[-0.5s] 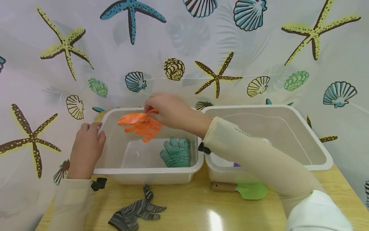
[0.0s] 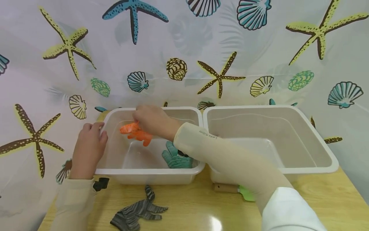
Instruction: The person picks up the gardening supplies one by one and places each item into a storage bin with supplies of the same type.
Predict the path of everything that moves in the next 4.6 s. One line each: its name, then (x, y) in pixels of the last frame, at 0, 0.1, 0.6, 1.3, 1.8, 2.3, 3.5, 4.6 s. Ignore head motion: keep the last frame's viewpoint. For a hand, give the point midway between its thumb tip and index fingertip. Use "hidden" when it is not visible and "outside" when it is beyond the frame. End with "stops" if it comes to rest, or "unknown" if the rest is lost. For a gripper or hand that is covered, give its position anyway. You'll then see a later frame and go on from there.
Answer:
orange knit glove: (136, 132) (136, 133) (136, 137) (136, 143) (137, 146) (137, 149) (150, 159) (151, 156)
right hand: (143, 122) (142, 124) (143, 129) (144, 134) (144, 141) (148, 148) (151, 153) (146, 149)

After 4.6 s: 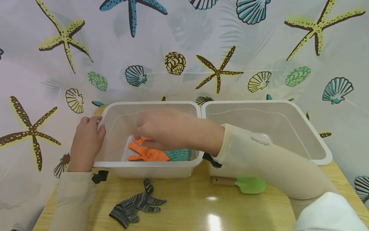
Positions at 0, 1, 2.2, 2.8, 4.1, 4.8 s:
gray and black striped glove: (138, 203) (138, 203) (127, 211) (125, 212) (128, 216) (142, 209)
right hand: (146, 142) (150, 208) (130, 214) (128, 213) (132, 214) (142, 207)

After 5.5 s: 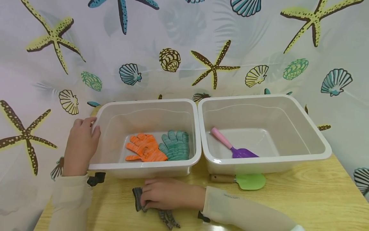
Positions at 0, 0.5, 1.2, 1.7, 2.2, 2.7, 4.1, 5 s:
gray and black striped glove: (155, 208) (162, 214) (163, 220) (165, 223) (169, 221) (171, 216) (153, 146) (141, 137)
right hand: (148, 203) (150, 208) (150, 211) (151, 211) (156, 207) (159, 202) (148, 129) (133, 119)

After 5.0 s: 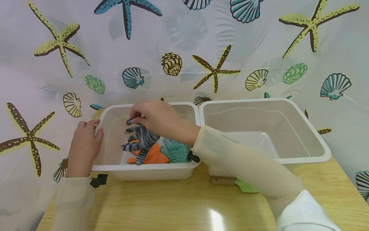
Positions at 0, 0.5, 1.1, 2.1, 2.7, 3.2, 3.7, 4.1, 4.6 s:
gray and black striped glove: (144, 138) (140, 139) (138, 146) (144, 147) (145, 146) (146, 146) (150, 144) stops
right hand: (135, 121) (132, 124) (130, 134) (140, 137) (147, 133) (148, 132) (146, 130) (139, 120) (168, 96)

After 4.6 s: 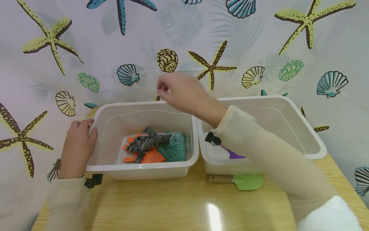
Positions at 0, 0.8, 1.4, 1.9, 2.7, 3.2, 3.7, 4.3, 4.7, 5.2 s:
left hand: (99, 123) (99, 123) (100, 123) (99, 123) (100, 123) (99, 122) (100, 123) (96, 120) (111, 129) (182, 186)
right hand: (162, 93) (259, 92) (305, 102) (295, 110) (289, 108) stops

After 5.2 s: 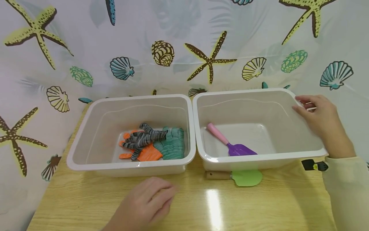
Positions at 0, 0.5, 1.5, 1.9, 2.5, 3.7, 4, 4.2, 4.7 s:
green trowel with wooden handle: (235, 176) (235, 176) (235, 176) (235, 176) (234, 177) (234, 180) (233, 183) (234, 185) (238, 186)
left hand: (176, 188) (201, 194) (215, 187) (217, 181) (220, 178) (225, 180) (223, 182) (225, 183) (229, 184)

